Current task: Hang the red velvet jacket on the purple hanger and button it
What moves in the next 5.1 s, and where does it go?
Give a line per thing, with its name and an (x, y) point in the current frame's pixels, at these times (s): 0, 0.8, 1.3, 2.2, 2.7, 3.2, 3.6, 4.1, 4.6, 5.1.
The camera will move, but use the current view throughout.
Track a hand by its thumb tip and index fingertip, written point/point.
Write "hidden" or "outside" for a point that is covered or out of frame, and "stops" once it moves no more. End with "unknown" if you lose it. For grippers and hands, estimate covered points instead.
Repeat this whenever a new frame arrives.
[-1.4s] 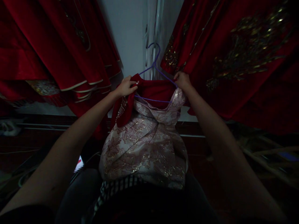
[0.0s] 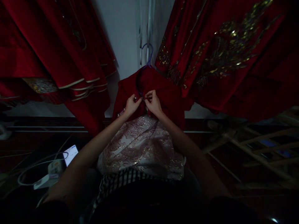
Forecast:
left hand: (141, 99)/(139, 100) (144, 99)/(145, 99) (145, 99)/(145, 100) (149, 106)/(149, 109) (161, 117)/(160, 118) (162, 118)/(161, 114) (154, 108)/(152, 110) (157, 111)/(154, 111) (144, 106)/(145, 110) (130, 102)/(129, 101)
right hand: (146, 99)/(147, 94) (147, 94)/(148, 94) (146, 96)/(148, 95) (150, 109)/(152, 101) (160, 104)/(158, 104) (156, 109)/(153, 109) (157, 104)/(160, 102) (160, 99)/(160, 99) (142, 111)/(146, 108) (152, 110)/(153, 105)

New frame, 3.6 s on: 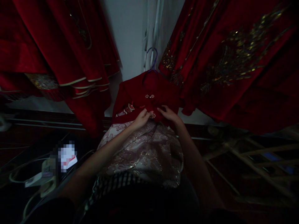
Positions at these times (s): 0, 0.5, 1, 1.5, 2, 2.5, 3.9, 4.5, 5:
left hand: (154, 112)/(152, 114) (158, 116)/(155, 115) (144, 109)/(145, 113) (131, 104)/(130, 103) (134, 105)/(134, 103) (135, 106)/(135, 102) (136, 105)/(135, 104) (135, 105)/(135, 104) (137, 118)/(136, 113)
right hand: (158, 108)/(161, 106) (161, 104)/(161, 103) (142, 114)/(147, 112) (152, 114)/(154, 109) (137, 107)/(140, 103) (136, 104)/(136, 103) (136, 104)/(135, 104) (137, 103)/(136, 103) (144, 110)/(143, 110)

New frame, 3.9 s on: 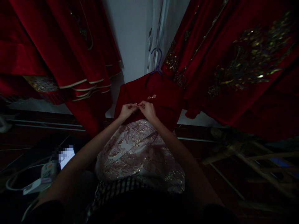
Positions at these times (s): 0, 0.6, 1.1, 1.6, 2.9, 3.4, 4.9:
left hand: (139, 108)/(138, 107) (138, 108)/(138, 107) (139, 121)/(139, 116) (138, 119)/(136, 116) (139, 124)/(138, 122) stops
right hand: (139, 107)/(138, 107) (140, 106)/(139, 106) (147, 114)/(146, 113) (150, 121)/(151, 119) (141, 122)/(142, 121) stops

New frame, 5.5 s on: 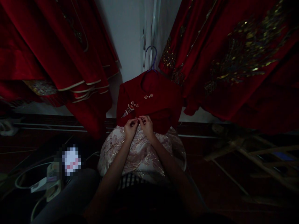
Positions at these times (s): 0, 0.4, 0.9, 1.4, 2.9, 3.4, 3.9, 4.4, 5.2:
left hand: (138, 121)/(137, 119) (138, 121)/(137, 119) (139, 122)/(137, 119) (139, 122)/(139, 120) (141, 118)/(141, 122) (136, 106)/(136, 105) (138, 105)/(136, 107) (152, 98)/(151, 98) (151, 95)/(151, 94)
right hand: (141, 119)/(140, 117) (141, 118)/(139, 116) (144, 125)/(144, 124) (145, 123)/(143, 119) (142, 124)/(144, 120) (143, 123)/(145, 121) (143, 124)/(144, 121) (144, 124)/(147, 124) (149, 114)/(152, 115)

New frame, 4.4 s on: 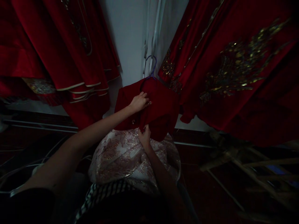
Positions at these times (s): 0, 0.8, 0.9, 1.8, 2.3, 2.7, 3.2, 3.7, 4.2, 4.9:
red velvet jacket: (148, 108) (147, 107) (146, 108) (148, 91) (145, 98) (134, 107) (115, 123) stops
pink brocade dress: (136, 156) (136, 156) (136, 156) (136, 156) (136, 156) (136, 156) (142, 144) (142, 145) (141, 150) (140, 151)
left hand: (150, 104)/(149, 104) (149, 101)/(149, 100) (148, 100)/(149, 100) (121, 92)/(121, 88) unknown
right hand: (140, 129)/(143, 129) (146, 120)/(149, 120) (149, 116)/(151, 117) (171, 94)/(172, 92) (174, 99)/(174, 97) unknown

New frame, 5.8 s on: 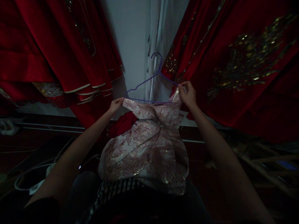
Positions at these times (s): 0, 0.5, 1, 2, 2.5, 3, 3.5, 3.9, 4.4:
red velvet jacket: (122, 124) (122, 124) (122, 124) (122, 124) (122, 124) (122, 124) (123, 121) (117, 110) (134, 103)
left hand: (124, 98)/(125, 102) (125, 96)/(127, 99) (123, 98)/(126, 99) (124, 97)/(124, 99) (126, 94)/(126, 97) (132, 86)/(133, 90) (132, 114)/(130, 116) (123, 81)/(123, 85) (144, 72)/(144, 77)
right hand: (180, 85)/(180, 83) (181, 84)/(181, 85) (180, 84)/(181, 85) (181, 84)/(181, 84) (181, 84)/(181, 85) (178, 85)/(180, 87) (178, 85)/(179, 87) (176, 87)/(178, 87) (174, 83)/(177, 90)

